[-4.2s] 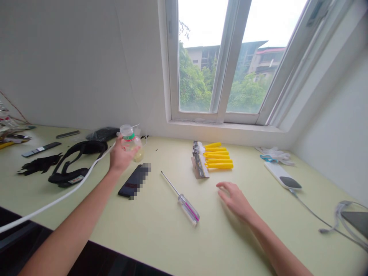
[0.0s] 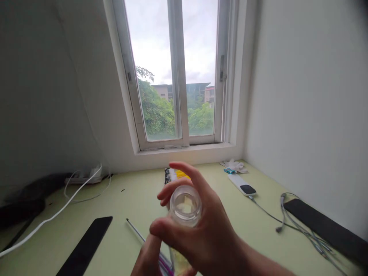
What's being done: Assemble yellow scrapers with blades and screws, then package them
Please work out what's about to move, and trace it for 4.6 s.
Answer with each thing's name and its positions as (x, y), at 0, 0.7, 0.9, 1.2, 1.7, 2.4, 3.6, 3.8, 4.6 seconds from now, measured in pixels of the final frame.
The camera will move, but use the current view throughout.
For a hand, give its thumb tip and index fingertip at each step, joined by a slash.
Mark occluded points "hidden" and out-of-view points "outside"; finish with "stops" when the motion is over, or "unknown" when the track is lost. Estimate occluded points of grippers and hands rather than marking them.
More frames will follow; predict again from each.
clear plastic bottle with green label: (185, 222) (48, 218) (47, 225) (24, 242) (34, 217) (32, 222) stops
bunch of packaged yellow scrapers: (177, 175) (177, 175) (177, 175) (177, 175) (177, 175) (177, 175) (172, 203) (166, 213) (176, 202)
black and white packaging card: hidden hidden hidden hidden hidden hidden (162, 191) (155, 193) (158, 184)
left hand: (178, 255)/(173, 216) (65, 228)/(59, 215) (45, 243)/(52, 222) (15, 264)/(34, 235) (46, 236)/(32, 233) (161, 251)/(170, 245) (180, 217)/(185, 204) (170, 223)/(173, 206) (163, 203)/(166, 197)
right hand: (155, 231)/(172, 168) (206, 205)/(206, 199) (207, 207)/(207, 199) (208, 208)/(206, 201) (207, 213)/(204, 208) (200, 200)/(195, 183) (189, 186)/(194, 185) (186, 192)/(191, 194) (185, 200)/(184, 194)

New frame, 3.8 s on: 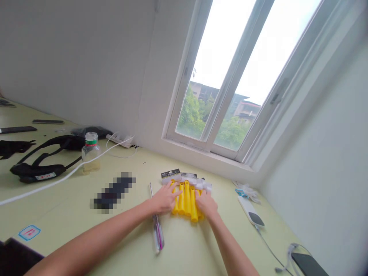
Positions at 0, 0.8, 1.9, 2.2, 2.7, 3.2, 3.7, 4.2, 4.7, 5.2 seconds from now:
screwdriver with clear purple handle: (156, 222) (156, 222) (156, 222) (156, 222) (156, 222) (156, 222) (156, 222) (156, 222) (156, 222) (159, 210)
bunch of packaged yellow scrapers: (187, 195) (190, 190) (192, 189) (193, 189) (193, 189) (196, 184) (193, 185) (202, 186) stops
black and white packaging card: (170, 176) (176, 170) stops
left hand: (179, 205)/(184, 194) (178, 187)/(180, 184) (176, 192)/(179, 190) (176, 192)/(178, 190) (177, 193)/(179, 191) (122, 198)/(132, 198) (104, 212)/(118, 200) (124, 188)/(118, 190) (143, 220)/(144, 217) (164, 195)/(161, 199)
right hand: (197, 189)/(200, 193) (196, 194)/(195, 190) (192, 199)/(190, 193) (192, 199)/(190, 194) (187, 213)/(189, 194) (191, 203)/(191, 193) (192, 202)/(192, 193) (196, 197)/(198, 189) (195, 199)/(195, 192) (178, 188)/(180, 186)

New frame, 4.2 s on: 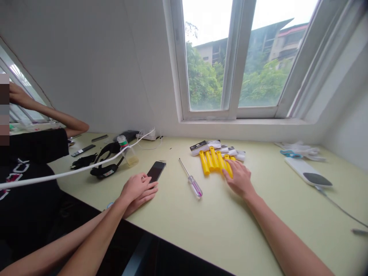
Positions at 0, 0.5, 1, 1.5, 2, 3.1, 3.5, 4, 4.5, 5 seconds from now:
screwdriver with clear purple handle: (191, 180) (191, 180) (191, 184) (212, 204) (225, 203) stops
yellow scraper: (204, 161) (204, 161) (203, 158) (211, 152) (210, 174) (224, 179) (226, 178) (227, 179) (258, 156) (237, 179)
black and white packaging card: (199, 147) (199, 147) (199, 147) (205, 140) (206, 158) (225, 171) (223, 173) (223, 186) (215, 183) (192, 179)
left hand: (154, 172)/(150, 174) (168, 194)/(170, 191) (192, 172)/(191, 175) (213, 183)/(214, 183) (215, 172)/(220, 176) (214, 175)/(219, 175) (204, 186)/(206, 170) (210, 190)/(212, 196) (201, 183)/(200, 188) (182, 177)/(179, 170)
right hand: (225, 169)/(225, 160) (223, 171)/(223, 164) (203, 164)/(206, 162) (211, 161)/(213, 156) (225, 174)/(223, 169) (248, 165)/(245, 170) (250, 164)/(249, 172) (248, 166)/(244, 171) (295, 153)/(285, 155) (255, 162)/(253, 166)

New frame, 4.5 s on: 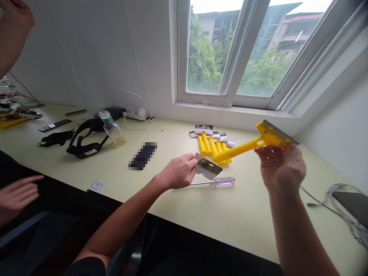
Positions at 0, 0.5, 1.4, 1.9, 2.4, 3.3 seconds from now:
screwdriver with clear purple handle: (212, 182) (212, 182) (233, 188) (257, 164) stops
yellow scraper: (256, 143) (229, 164) (192, 155) (192, 163) (192, 170) (197, 174)
black and white packaging card: (207, 166) (183, 162) (177, 160) stops
left hand: (195, 167)/(194, 171) (175, 159)/(171, 153) (193, 148)/(198, 146) (196, 151)/(197, 156) (201, 156)/(200, 161) (207, 163)/(206, 165)
right hand: (293, 143)/(282, 144) (251, 149)/(246, 153) (242, 194)/(238, 185) (272, 146)/(262, 151) unknown

